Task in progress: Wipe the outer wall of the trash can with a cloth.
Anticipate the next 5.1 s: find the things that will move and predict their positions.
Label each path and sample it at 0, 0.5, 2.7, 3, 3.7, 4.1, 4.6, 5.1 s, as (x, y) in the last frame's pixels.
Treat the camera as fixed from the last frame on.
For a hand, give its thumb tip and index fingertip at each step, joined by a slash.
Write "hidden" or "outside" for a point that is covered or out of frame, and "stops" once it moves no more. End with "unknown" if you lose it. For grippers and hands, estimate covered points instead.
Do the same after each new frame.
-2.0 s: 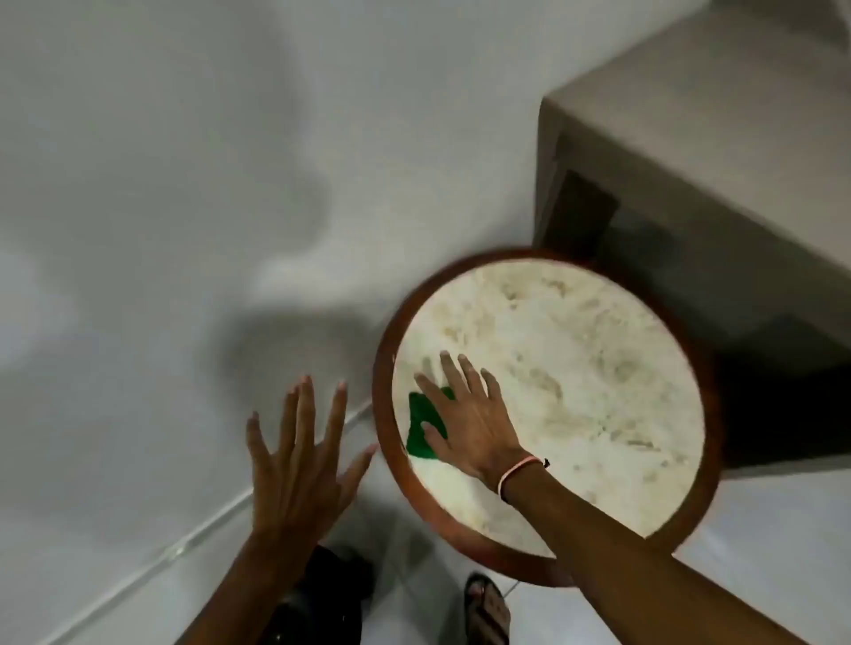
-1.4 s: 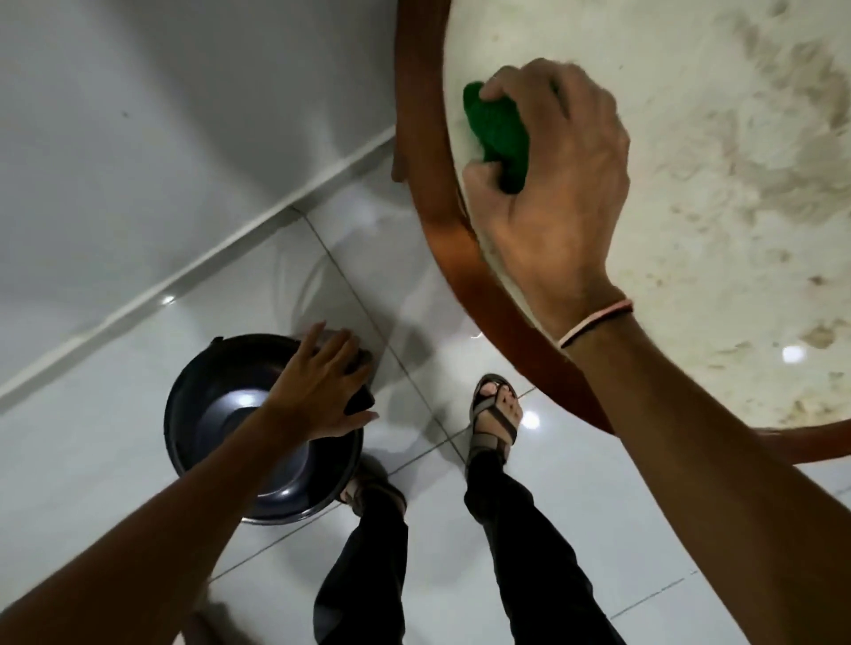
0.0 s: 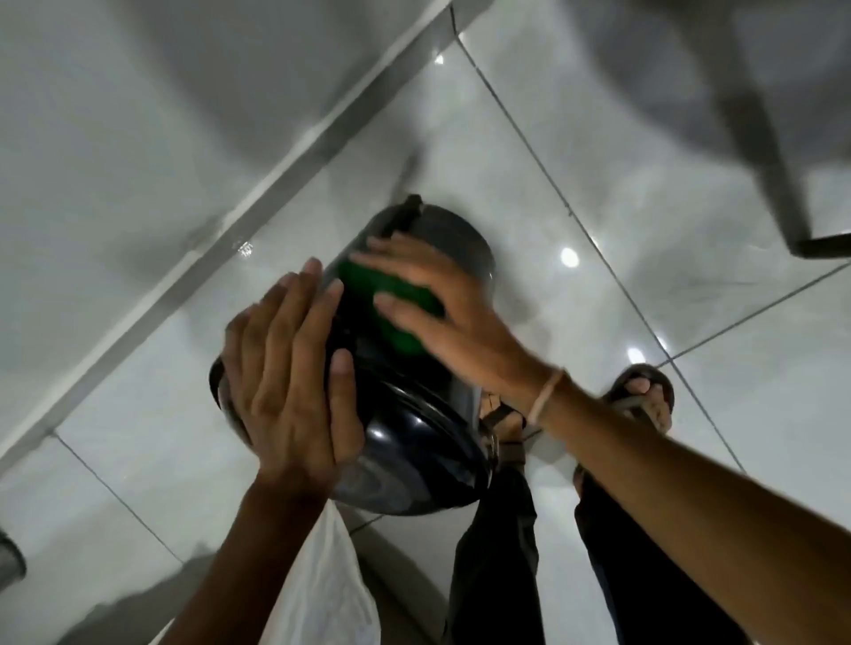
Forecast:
green cloth: (391, 303) (399, 338) (380, 334) (454, 323) (323, 374) (440, 395) (397, 367) (546, 335)
black lidded trash can: (379, 362) (360, 323) hidden (365, 376) (385, 416) (357, 428) (353, 457) outside
left hand: (329, 342)/(325, 288) (359, 397)/(357, 331) unknown
right hand: (376, 294)/(360, 249) (370, 337)/(339, 301) (377, 350)/(369, 294) (454, 322)/(454, 310) (310, 389)/(276, 360) (435, 392)/(432, 360) (380, 384)/(373, 340) (533, 325)/(532, 282)

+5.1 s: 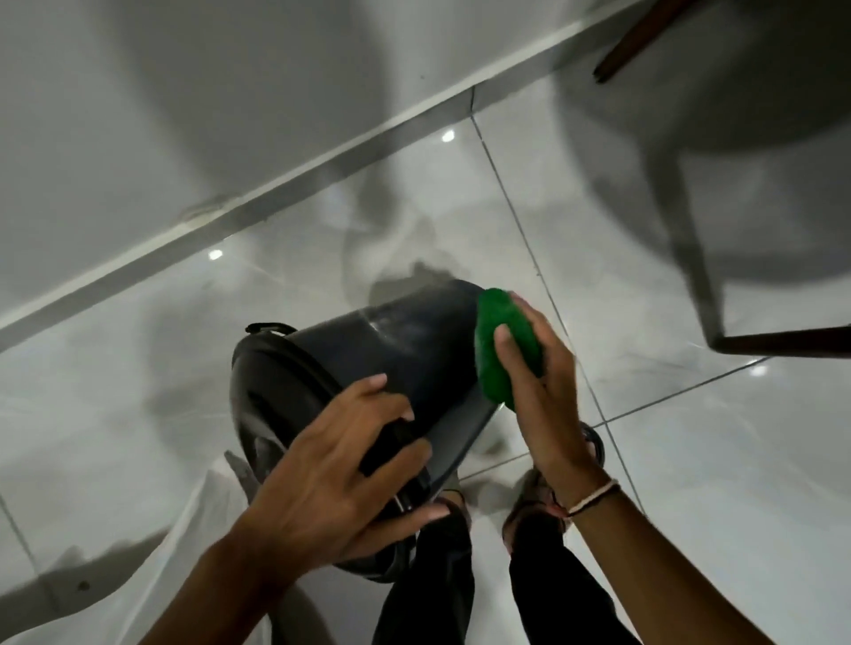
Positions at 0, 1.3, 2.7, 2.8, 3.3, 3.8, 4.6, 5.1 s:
green cloth: (504, 346) (407, 422) (456, 490) (489, 482) (463, 508) (455, 519) (529, 453) (521, 428)
black lidded trash can: (366, 399) (399, 439) (422, 467) (429, 473) (431, 496) (435, 485) (457, 490) (478, 507)
left hand: (448, 482)/(421, 428) (334, 427)/(309, 366) (343, 413)/(321, 360) (345, 413)/(333, 366) (380, 470)/(369, 409) (374, 449)/(377, 397) (367, 441)/(359, 398) (435, 483)/(419, 432)
right hand: (495, 331)/(499, 297) (391, 426)/(379, 378) (452, 494)/(440, 455) (481, 478)/(473, 442) (445, 511)/(439, 462) (436, 523)/(436, 466) (518, 437)/(526, 406) (513, 422)/(504, 396)

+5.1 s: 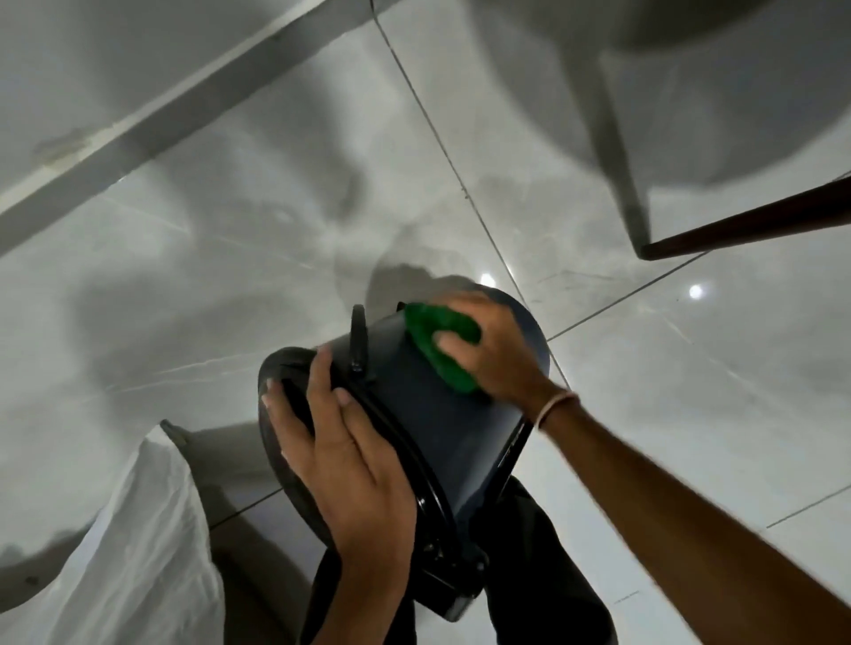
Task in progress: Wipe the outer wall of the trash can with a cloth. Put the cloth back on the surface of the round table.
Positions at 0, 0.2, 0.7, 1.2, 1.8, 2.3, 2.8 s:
green cloth: (443, 342) (461, 304) (468, 334) (482, 400) (626, 243) outside outside
black lidded trash can: (406, 426) (417, 432) (398, 432) (409, 422) (406, 370) (389, 184) hidden
left hand: (340, 399)/(327, 354) (389, 393)/(374, 344) (348, 394)/(337, 336) (383, 350)/(369, 329) (409, 206)/(380, 247) outside/(336, 11) unknown
right hand: (432, 335)/(425, 312) (451, 294)/(451, 307) (463, 311)/(461, 300) (461, 402)/(462, 348) (661, 207)/(610, 197) outside unknown

